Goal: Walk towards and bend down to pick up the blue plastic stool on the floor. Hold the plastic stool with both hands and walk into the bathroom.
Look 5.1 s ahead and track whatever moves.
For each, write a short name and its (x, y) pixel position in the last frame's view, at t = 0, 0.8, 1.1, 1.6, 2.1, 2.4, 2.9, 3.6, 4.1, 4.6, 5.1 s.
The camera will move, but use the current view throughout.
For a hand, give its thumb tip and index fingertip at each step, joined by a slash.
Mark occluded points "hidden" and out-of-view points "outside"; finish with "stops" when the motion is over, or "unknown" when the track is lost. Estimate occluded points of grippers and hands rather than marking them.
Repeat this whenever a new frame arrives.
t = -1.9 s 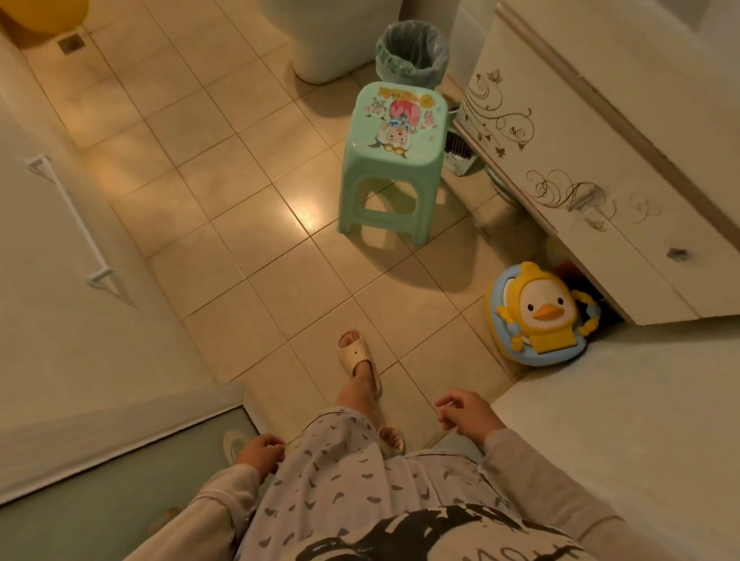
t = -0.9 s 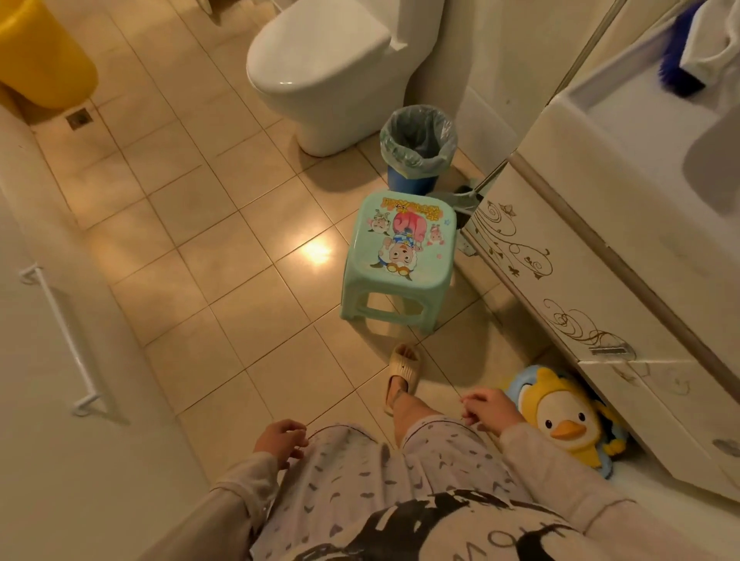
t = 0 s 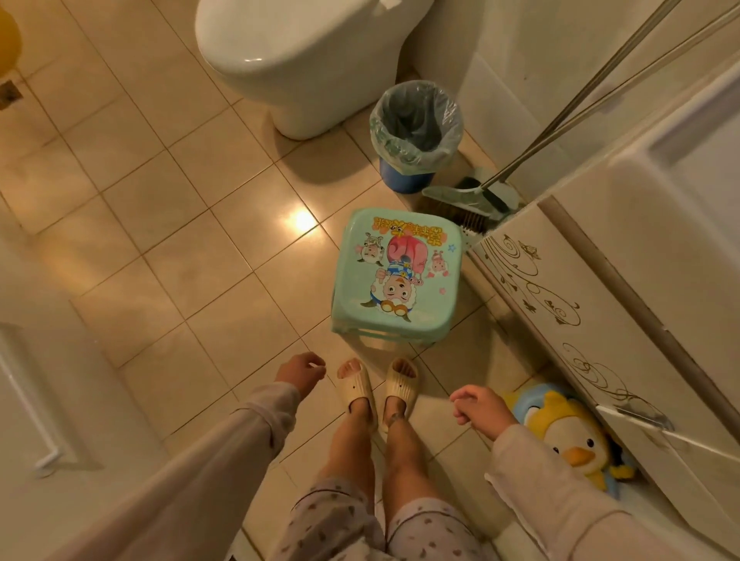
light blue-green plastic stool with cartoon print: (398, 274) (399, 266) (397, 284) (362, 317) (254, 338) (166, 342) (57, 289) outside outside outside outside
left hand: (320, 370)/(324, 367) (351, 249)/(354, 264) (352, 273)/(340, 284) (300, 313)/(303, 329) (166, 378)/(181, 386) (75, 401)/(102, 399) outside/(4, 343) outside outside outside outside
right hand: (460, 404)/(451, 404) (439, 275)/(439, 278) (437, 292)/(437, 290) (413, 301)/(414, 309) (305, 292)/(322, 295) (211, 290)/(237, 291) (80, 229)/(136, 237) outside/(47, 142) outside outside outside

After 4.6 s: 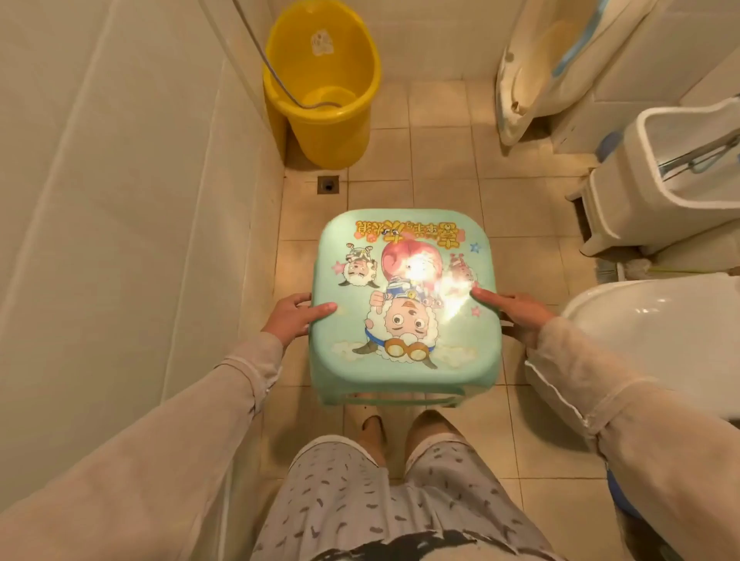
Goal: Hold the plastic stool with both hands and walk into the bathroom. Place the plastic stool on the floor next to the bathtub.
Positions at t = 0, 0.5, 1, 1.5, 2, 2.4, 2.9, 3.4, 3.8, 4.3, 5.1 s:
light blue-green plastic stool with cartoon print: (405, 301) (426, 216) (448, 111) (440, 39) outside outside outside outside outside outside (469, 22)
left hand: (334, 306)/(322, 296) (368, 213)/(347, 204) (394, 108)/(371, 107) (389, 32)/(374, 39) outside outside outside outside outside outside (444, 24)/(436, 30)
right hand: (466, 293)/(467, 301) (484, 214)/(484, 228) (504, 91)/(500, 115) (486, 15)/(487, 40) outside outside outside outside outside outside (499, 13)/(498, 22)

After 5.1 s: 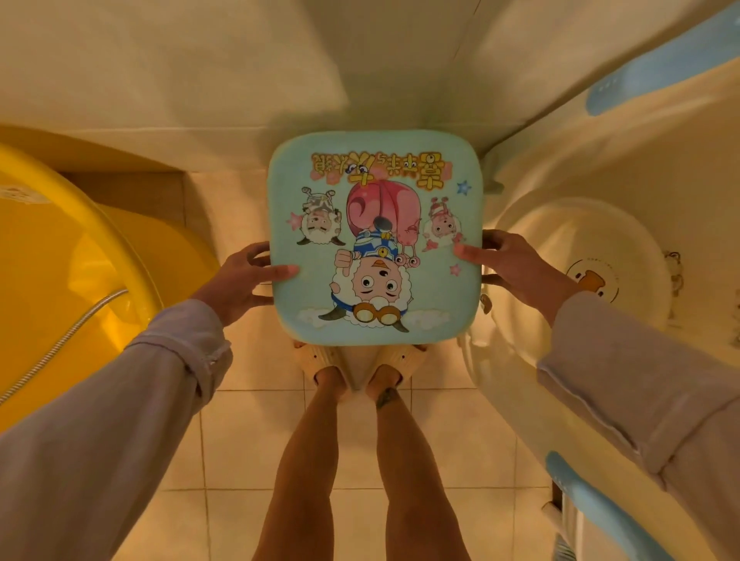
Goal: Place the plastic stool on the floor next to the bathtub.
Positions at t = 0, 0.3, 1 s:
light blue-green plastic stool with cartoon print: (375, 237) (405, 230) (401, 233)
left hand: (295, 269)/(288, 246) (325, 262)/(316, 238) (313, 269)/(308, 262)
right hand: (452, 249)/(454, 236) (483, 243)/(480, 232) (554, 288)/(544, 270)

